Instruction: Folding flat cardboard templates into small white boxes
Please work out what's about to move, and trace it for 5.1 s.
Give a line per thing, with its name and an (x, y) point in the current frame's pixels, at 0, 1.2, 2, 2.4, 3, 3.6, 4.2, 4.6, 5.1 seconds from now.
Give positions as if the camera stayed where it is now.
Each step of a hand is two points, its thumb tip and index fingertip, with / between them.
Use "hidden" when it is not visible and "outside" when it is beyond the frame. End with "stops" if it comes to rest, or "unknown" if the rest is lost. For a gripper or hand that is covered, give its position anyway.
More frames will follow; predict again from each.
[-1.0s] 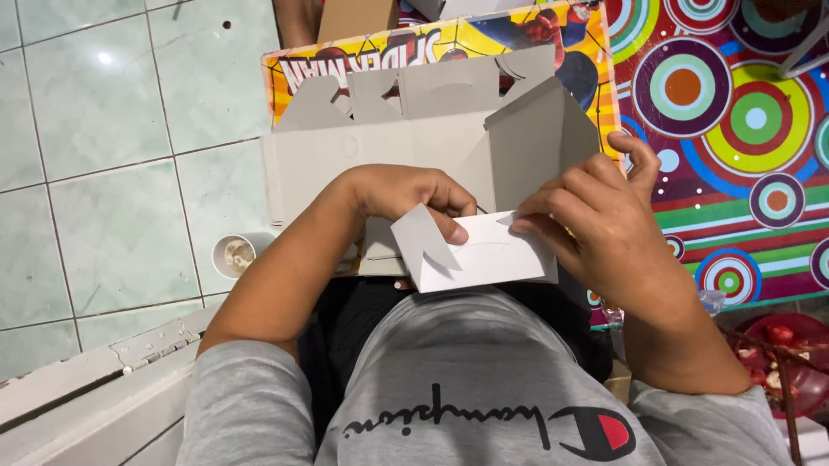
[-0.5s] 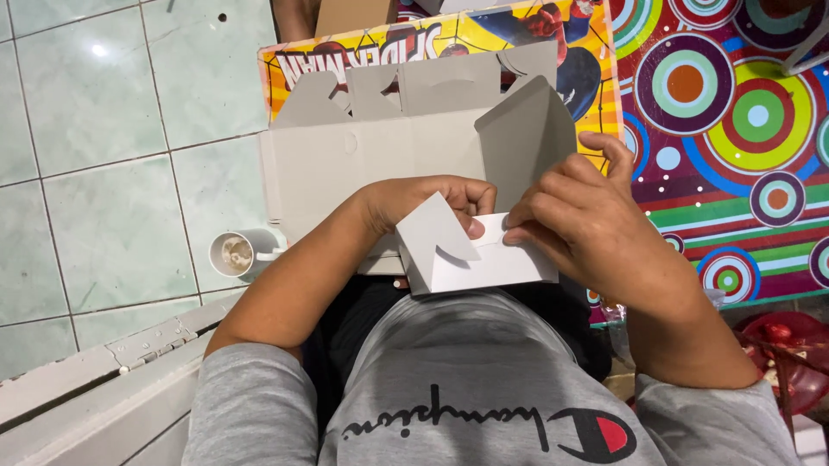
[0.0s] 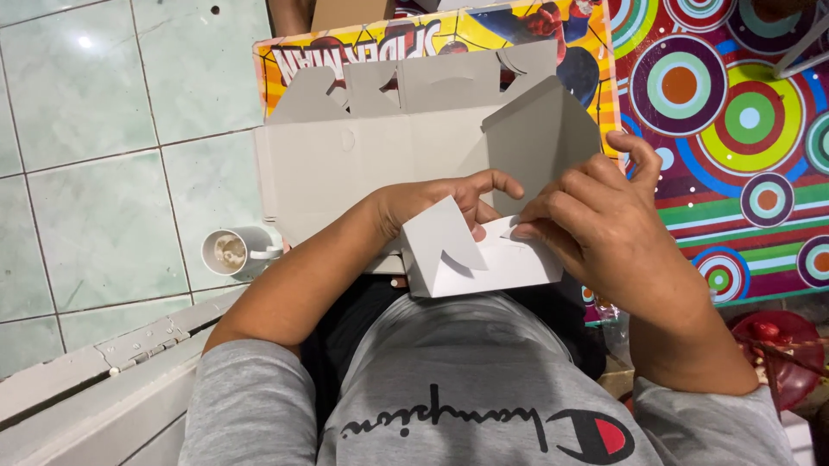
white cardboard box with lid: (499, 223) (504, 231) (499, 237) (502, 233) (507, 249) (515, 227) (516, 99) (500, 108) (470, 117)
left hand: (483, 238)/(517, 204) (512, 231)/(546, 180) (498, 236)/(532, 163) (413, 249)/(453, 224) (481, 251)/(463, 246) (357, 323)/(381, 312) (455, 176)/(459, 173) (441, 178)/(413, 173) (382, 160)/(451, 134)
right hand: (514, 222)/(535, 216) (529, 214)/(524, 207) (537, 205)/(524, 226) (545, 209)/(525, 226) (556, 219)/(532, 243) (582, 207)/(524, 219) (571, 205)/(611, 168) (579, 106)/(574, 123) (545, 205)/(542, 168)

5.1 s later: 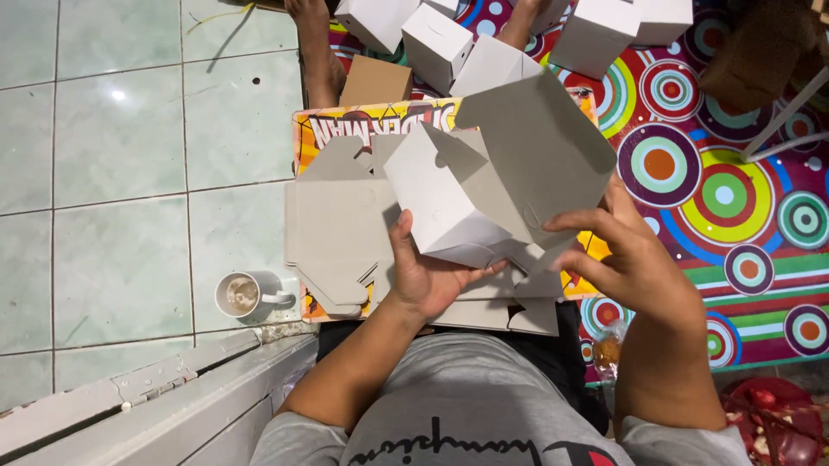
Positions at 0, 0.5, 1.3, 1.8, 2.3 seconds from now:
white cardboard box with lid: (486, 181) (471, 183) (464, 184) (459, 187) (449, 200)
left hand: (407, 214)/(466, 194) (403, 229)/(466, 202) (394, 228)/(455, 196) (405, 235)/(460, 208) (405, 234)/(472, 199)
right hand: (551, 260)/(549, 227) (496, 235)/(521, 208) (512, 254)/(538, 239) (488, 241)/(535, 241) (491, 241)/(538, 206)

